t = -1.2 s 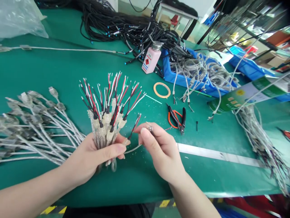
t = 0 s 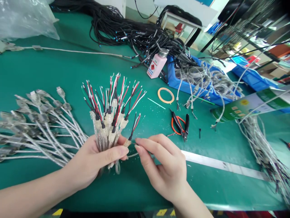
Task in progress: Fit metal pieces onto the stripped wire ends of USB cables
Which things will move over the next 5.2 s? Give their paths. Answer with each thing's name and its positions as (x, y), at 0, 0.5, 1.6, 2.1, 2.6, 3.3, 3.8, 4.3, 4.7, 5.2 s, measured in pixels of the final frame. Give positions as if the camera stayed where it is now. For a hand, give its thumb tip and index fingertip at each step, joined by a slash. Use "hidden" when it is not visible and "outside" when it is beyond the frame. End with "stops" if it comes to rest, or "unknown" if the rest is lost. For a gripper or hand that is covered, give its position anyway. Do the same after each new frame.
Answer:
bundle of clear USB cables with stripped ends: (106, 133) (107, 136) (107, 139) (107, 137) (106, 138) (106, 138) stops
left hand: (128, 148)/(126, 145) (129, 153)/(126, 151) (128, 154)/(122, 149) (128, 152)/(121, 147) (126, 151)/(122, 147) (129, 154)/(122, 150) (123, 152)/(118, 149) (128, 152)/(125, 152) (127, 153)/(123, 149) (125, 154)/(121, 150)
right hand: (140, 147)/(135, 143) (139, 149)/(135, 141) (139, 150)/(136, 142) (142, 153)/(138, 144) (140, 151)/(136, 143) stops

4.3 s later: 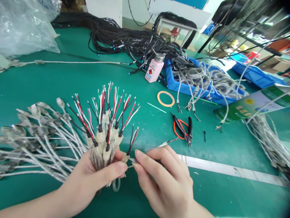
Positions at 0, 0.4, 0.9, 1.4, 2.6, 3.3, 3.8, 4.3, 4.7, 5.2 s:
left hand: (128, 164)/(124, 164) (126, 165)/(122, 161) (125, 166)/(120, 161) (125, 165)/(120, 162) (123, 167)/(119, 163) (125, 165)/(121, 160) (126, 164)/(121, 161) (125, 163)/(122, 161) (125, 165)/(122, 163) (127, 166)/(123, 164)

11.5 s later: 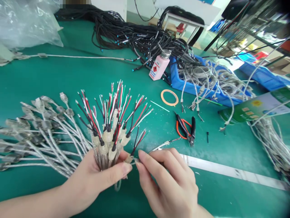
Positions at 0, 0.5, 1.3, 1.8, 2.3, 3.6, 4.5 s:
left hand: (129, 164)/(127, 162) (129, 165)/(125, 162) (127, 164)/(124, 160) (129, 162)/(124, 160) (130, 163)/(126, 162) (129, 166)/(126, 164) (131, 157)/(126, 158)

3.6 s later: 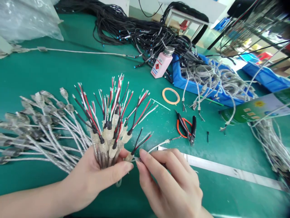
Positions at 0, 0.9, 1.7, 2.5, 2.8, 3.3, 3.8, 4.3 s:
bundle of clear USB cables with stripped ends: (108, 148) (108, 144) (112, 149) (120, 153) (119, 152) (122, 145) (136, 157) (135, 157)
small metal craft knife: (160, 165) (158, 160) (158, 159) (165, 153) (166, 150) (178, 140) hidden hidden
left hand: (130, 163)/(127, 161) (132, 154)/(126, 155) (134, 165)/(131, 166) (138, 168)/(134, 175) (137, 164)/(134, 177) (136, 149)/(135, 151) (145, 173)/(144, 170) (149, 178)/(154, 164)
right hand: (142, 160)/(139, 153) (147, 157)/(142, 151) (140, 157)/(141, 163) (149, 148)/(152, 162) (149, 145)/(150, 160) (161, 131)/(159, 141) (132, 174)/(136, 161) (131, 156)/(132, 150)

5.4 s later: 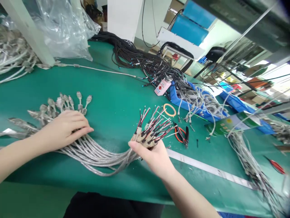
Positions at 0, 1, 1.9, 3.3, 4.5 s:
bundle of clear USB cables with stripped ends: (113, 159) (124, 135) (123, 133) stops
small metal craft knife: hidden (160, 141) (159, 139) (142, 137) (154, 135)
left hand: (92, 131)/(91, 131) (136, 126)/(134, 128) (135, 129)/(134, 134) (138, 133)/(136, 131) (141, 137)/(138, 137)
right hand: (129, 142)/(133, 147) (147, 131)/(141, 130) (142, 135)/(143, 139) (142, 141)/(138, 127) (146, 135)/(142, 135)

